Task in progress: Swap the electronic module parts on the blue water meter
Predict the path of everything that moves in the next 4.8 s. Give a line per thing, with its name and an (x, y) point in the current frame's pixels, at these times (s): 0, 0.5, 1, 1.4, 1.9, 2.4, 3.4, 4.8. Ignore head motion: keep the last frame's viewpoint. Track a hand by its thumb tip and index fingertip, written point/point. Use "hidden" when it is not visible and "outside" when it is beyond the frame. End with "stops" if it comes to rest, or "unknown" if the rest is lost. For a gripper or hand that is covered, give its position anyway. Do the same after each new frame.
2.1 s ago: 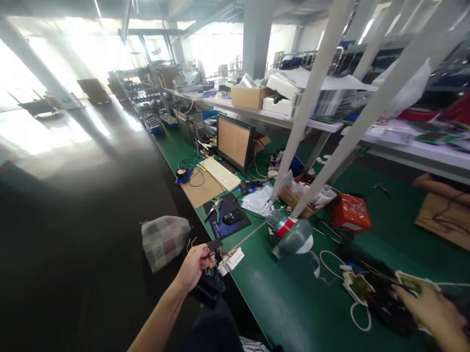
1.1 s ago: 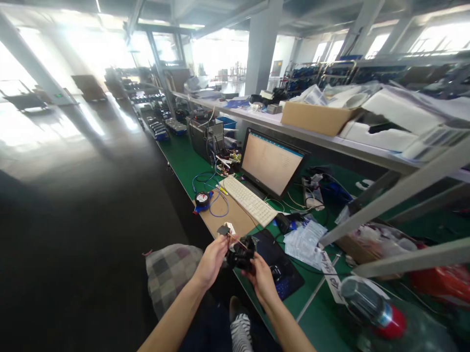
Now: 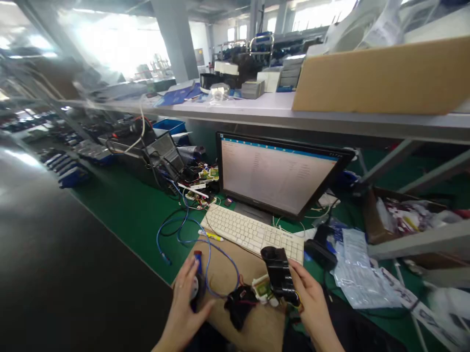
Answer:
blue water meter: (195, 286) (204, 286) (212, 285) (218, 285) (218, 288) (209, 290) (209, 295) (204, 300)
wired module assembly with white cover and black housings: (263, 287) (248, 294) (243, 297) (245, 299) (242, 301) (249, 297) stops
green and black pliers: (338, 328) (338, 328) (338, 328) (338, 328) (338, 328) (309, 307) (248, 264) (226, 259)
right hand: (293, 270)/(282, 261) (263, 303)/(255, 283) (243, 274)/(238, 267) (222, 258)/(220, 257) (223, 260)/(221, 256) (258, 285)/(259, 268) (232, 285)/(235, 286) (214, 284)/(218, 287)

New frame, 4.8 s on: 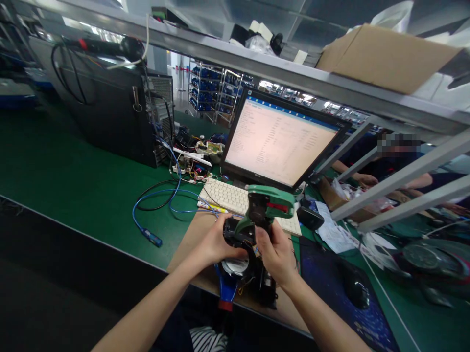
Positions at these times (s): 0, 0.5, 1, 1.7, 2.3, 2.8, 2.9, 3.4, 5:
blue water meter: (234, 262) (236, 261) (239, 260) (240, 257) (240, 257) (243, 258) (244, 258) (237, 260) (236, 245)
wired module assembly with white cover and black housings: (264, 284) (264, 284) (264, 284) (264, 284) (292, 252) (336, 221) (305, 219) (248, 226) (243, 227)
green and black pliers: (263, 208) (262, 208) (349, 245) (315, 269) (319, 277) stops
left hand: (245, 252)/(235, 218) (244, 251)/(234, 217) (244, 248)/(230, 214) (224, 234)/(220, 217) (223, 236)/(223, 219) unknown
right hand: (259, 232)/(259, 238) (263, 228)/(259, 229) (342, 266)/(346, 259) (305, 267)/(298, 252) (291, 253)/(288, 256) (309, 227)/(306, 227) (290, 231)/(286, 229) (242, 248)/(245, 239) (233, 253)/(247, 228)

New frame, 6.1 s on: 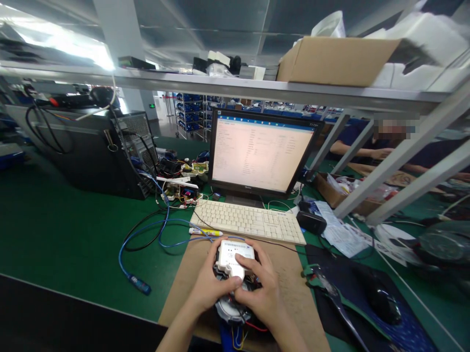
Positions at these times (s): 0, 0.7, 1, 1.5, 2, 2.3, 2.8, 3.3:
left hand: (238, 277)/(224, 239) (238, 278)/(224, 240) (238, 271)/(223, 240) (237, 266)/(221, 239) (239, 278)/(225, 239) stops

